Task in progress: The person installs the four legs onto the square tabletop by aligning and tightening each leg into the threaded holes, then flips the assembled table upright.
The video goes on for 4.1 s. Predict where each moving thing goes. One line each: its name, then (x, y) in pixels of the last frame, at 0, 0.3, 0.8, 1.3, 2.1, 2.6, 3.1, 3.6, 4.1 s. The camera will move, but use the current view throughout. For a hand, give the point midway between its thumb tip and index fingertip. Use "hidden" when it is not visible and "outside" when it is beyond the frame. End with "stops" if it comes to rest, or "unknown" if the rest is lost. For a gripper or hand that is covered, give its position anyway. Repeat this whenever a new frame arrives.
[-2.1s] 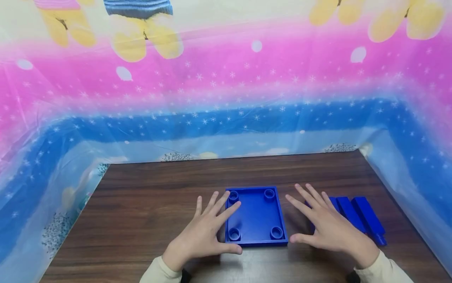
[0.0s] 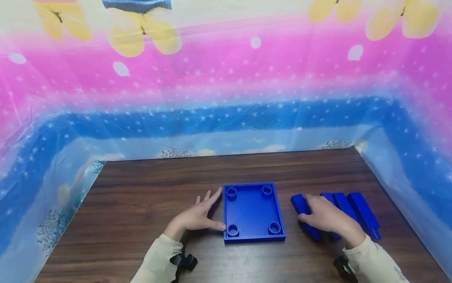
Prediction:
blue square table leg: (305, 215) (303, 213) (290, 196) (267, 184) (241, 173) (233, 175) (232, 180) stops
right hand: (294, 203) (291, 199) (280, 184) (259, 174) (232, 168) (227, 171) (224, 176) (224, 177) (226, 173)

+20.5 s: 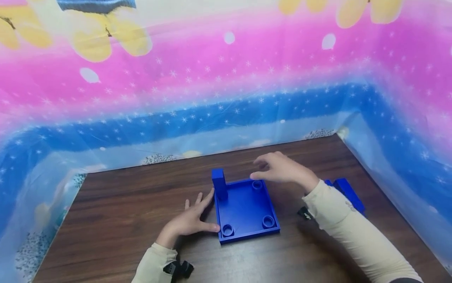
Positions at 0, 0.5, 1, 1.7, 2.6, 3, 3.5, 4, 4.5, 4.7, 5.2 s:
blue square table leg: (320, 202) (320, 202) (320, 202) (313, 207) (309, 197) (301, 189) (283, 181) (257, 184) (233, 205) (230, 208) (227, 213)
right hand: (247, 169) (287, 172) (300, 185) (299, 193) (297, 185) (291, 179) (271, 175) (249, 179) (224, 198) (220, 201) (218, 208)

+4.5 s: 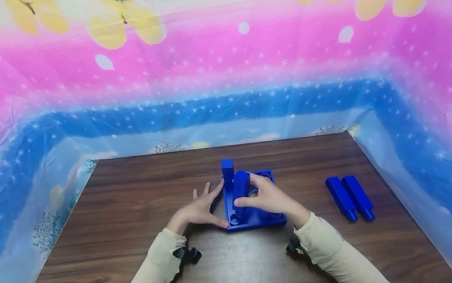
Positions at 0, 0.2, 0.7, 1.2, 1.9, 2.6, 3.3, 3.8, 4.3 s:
blue square table leg: (241, 195) (238, 198) (235, 203) (234, 203) (233, 209) stops
right hand: (231, 189) (228, 192) (225, 199) (224, 199) (224, 208) (224, 210) (222, 210) (222, 210) (226, 204)

